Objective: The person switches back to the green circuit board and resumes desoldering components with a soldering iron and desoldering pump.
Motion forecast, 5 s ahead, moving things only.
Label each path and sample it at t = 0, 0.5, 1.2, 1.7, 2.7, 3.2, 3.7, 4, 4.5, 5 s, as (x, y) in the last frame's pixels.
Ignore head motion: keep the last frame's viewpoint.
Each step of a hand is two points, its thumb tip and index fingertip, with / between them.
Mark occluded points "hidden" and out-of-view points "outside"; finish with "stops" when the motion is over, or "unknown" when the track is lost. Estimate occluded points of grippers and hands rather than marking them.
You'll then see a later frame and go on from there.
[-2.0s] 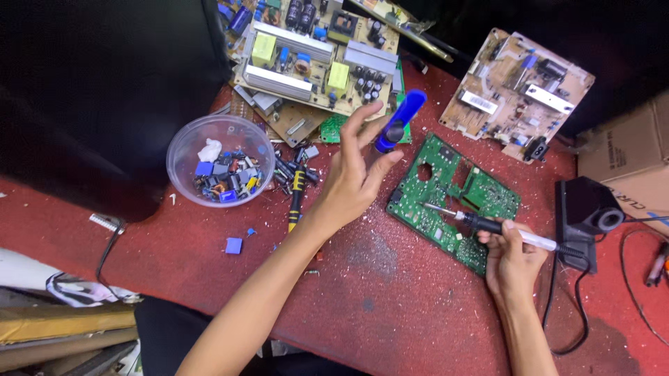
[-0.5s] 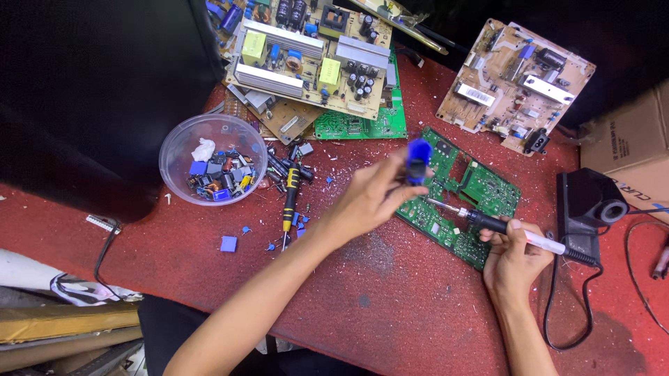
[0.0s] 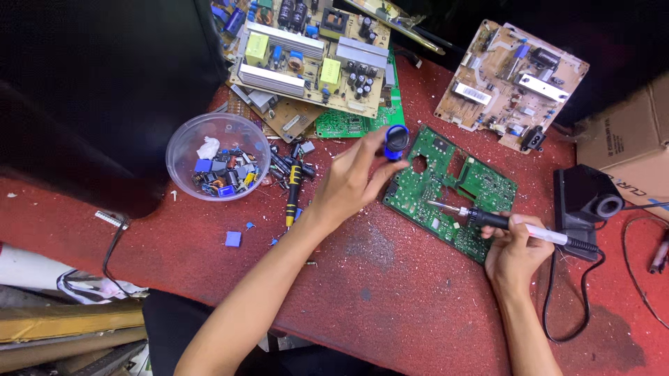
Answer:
blue and silver desoldering pump: (394, 149) (398, 147) (397, 148) (378, 133) (389, 179) (348, 134) (351, 143) (349, 148) (370, 135) (399, 151)
soldering iron: (508, 223) (500, 220) (502, 224) (520, 228) (543, 233) (524, 255) stops
left hand: (406, 166)/(392, 134) (402, 163)/(401, 128) (405, 162)/(404, 129) (389, 135)/(382, 104) (415, 172)/(417, 153) (360, 121)/(365, 131) (329, 117)/(354, 149) (340, 114)/(352, 155) (373, 133)/(353, 134) (409, 171)/(402, 136)
right hand: (513, 218)/(512, 220) (503, 214)/(499, 212) (503, 216)/(500, 215) (525, 219)/(520, 221) (551, 224)/(547, 231) (531, 245)/(526, 249) stops

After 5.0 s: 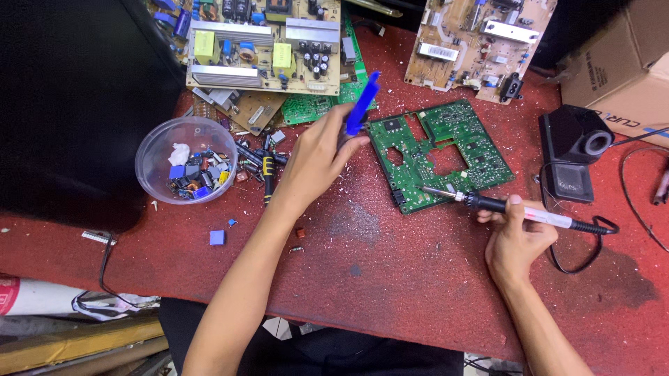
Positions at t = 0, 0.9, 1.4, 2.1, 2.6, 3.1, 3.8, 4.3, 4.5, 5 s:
blue and silver desoldering pump: (354, 123) (348, 115) (378, 138) (385, 144) (386, 144) (389, 146) (394, 157) (375, 137) (377, 139) (316, 126)
soldering iron: (508, 208) (512, 199) (512, 199) (512, 200) (514, 200) (529, 200) (529, 202) (521, 201) (518, 201) (515, 198)
left hand: (368, 142)/(356, 108) (354, 122)/(346, 99) (382, 150)/(378, 123) (390, 156)/(386, 128) (391, 157)/(387, 128) (393, 160)/(392, 131) (402, 167)/(398, 138) (380, 151)/(370, 115) (384, 155)/(375, 121) (283, 99)/(321, 106)
right hand: (516, 196)/(509, 205) (509, 189)/(505, 189) (513, 187)/(506, 191) (514, 189)/(507, 193) (513, 189)/(508, 193) (532, 188)/(523, 198) (528, 192)/(526, 196) (519, 191)/(516, 195) (517, 192)/(515, 195) (514, 186)/(509, 190)

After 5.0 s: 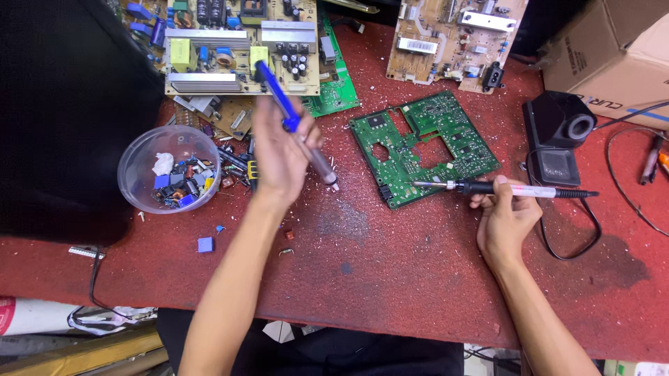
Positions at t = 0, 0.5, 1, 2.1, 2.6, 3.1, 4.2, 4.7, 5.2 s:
blue and silver desoldering pump: (296, 127) (283, 136) (309, 133) (370, 147) (379, 154) (384, 159) (336, 128) (318, 121) (288, 132)
left hand: (261, 102)/(300, 107) (238, 99)/(284, 98) (297, 121)/(291, 116) (384, 162)/(375, 132) (392, 168)/(382, 141) (397, 174)/(392, 147) (353, 135)/(333, 115) (320, 115)/(311, 103) (233, 113)/(284, 140)

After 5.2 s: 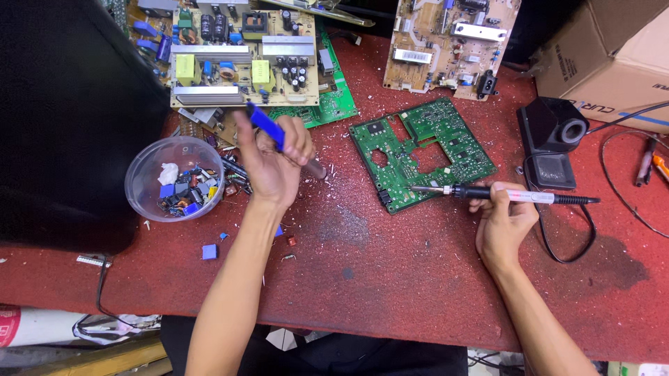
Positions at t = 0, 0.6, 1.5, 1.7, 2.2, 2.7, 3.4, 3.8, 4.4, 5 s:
blue and silver desoldering pump: (285, 141) (317, 142) (342, 136) (345, 139) (345, 140) (353, 146) (356, 147) (358, 148) (327, 139) (325, 155)
soldering iron: (501, 194) (505, 189) (502, 191) (500, 191) (506, 192) (508, 193) (506, 192) (512, 193) outside (648, 186)
left hand: (233, 124)/(282, 149) (307, 128)/(293, 121) (358, 150)/(345, 124) (362, 153)/(347, 125) (360, 148)/(346, 126) (366, 152)/(353, 133) (369, 155)/(357, 135) (372, 157)/(358, 136) (341, 133)/(312, 102) (340, 141)/(323, 120)
right hand: (495, 184)/(493, 186) (494, 184)/(492, 185) (497, 180)/(492, 184) (497, 180)/(492, 184) (497, 181)/(492, 185) (499, 183)/(495, 185) (491, 182)/(487, 183) (492, 182)/(488, 184) outside (581, 153)/(594, 153)

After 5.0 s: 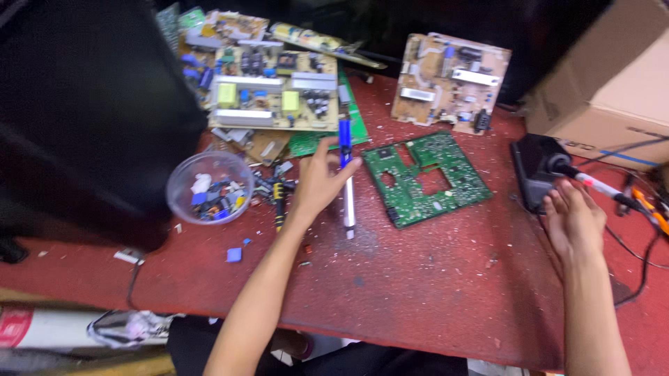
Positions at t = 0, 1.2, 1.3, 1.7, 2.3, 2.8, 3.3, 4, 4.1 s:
blue and silver desoldering pump: (346, 172) (316, 137) (332, 149) (312, 140) (283, 141) (288, 147) stops
green and brown circuit board with cutouts: (424, 179) (424, 179) (424, 179) (424, 179) (439, 172) (454, 195) (460, 184) (430, 214) (429, 215)
yellow and black screwdriver: (278, 205) (459, 220) (471, 220) (456, 226) (484, 184) (519, 158) (530, 119) (452, 183) (452, 188)
left hand: (358, 162)/(343, 144) (337, 143)/(308, 119) (350, 150)/(330, 121) (320, 137)/(290, 110) (341, 152)/(337, 136) (363, 162)/(360, 147) (351, 152)/(348, 140) (372, 207)/(376, 196) (376, 209)/(379, 198)
right hand: (563, 183)/(574, 183) (450, 228)/(450, 212) (463, 232)/(473, 224) (462, 216)/(462, 219) (497, 179)/(492, 178) (506, 171)/(512, 171) (506, 146)/(526, 150) (454, 196)/(448, 180) (455, 201)/(451, 187)

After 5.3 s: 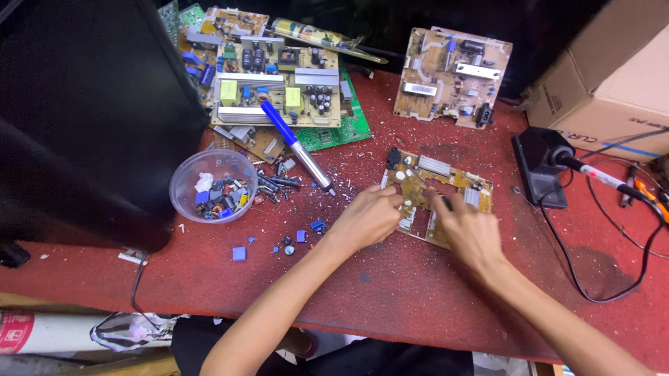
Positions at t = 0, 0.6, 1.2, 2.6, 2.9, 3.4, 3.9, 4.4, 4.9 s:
green and brown circuit board with cutouts: (437, 198) (432, 195) (433, 195) (426, 190) stops
yellow and black screwdriver: (435, 197) (436, 193) (427, 189) (440, 182) (438, 178) (436, 173) (432, 174) (428, 180) (433, 181)
right hand: (446, 211)/(436, 201) (446, 194)/(442, 186) (432, 200)/(435, 196) (447, 186)/(446, 188) (447, 183)/(446, 183) (442, 176)/(439, 172) (438, 180)/(434, 172) (434, 190)/(434, 183) (441, 188)/(440, 184)

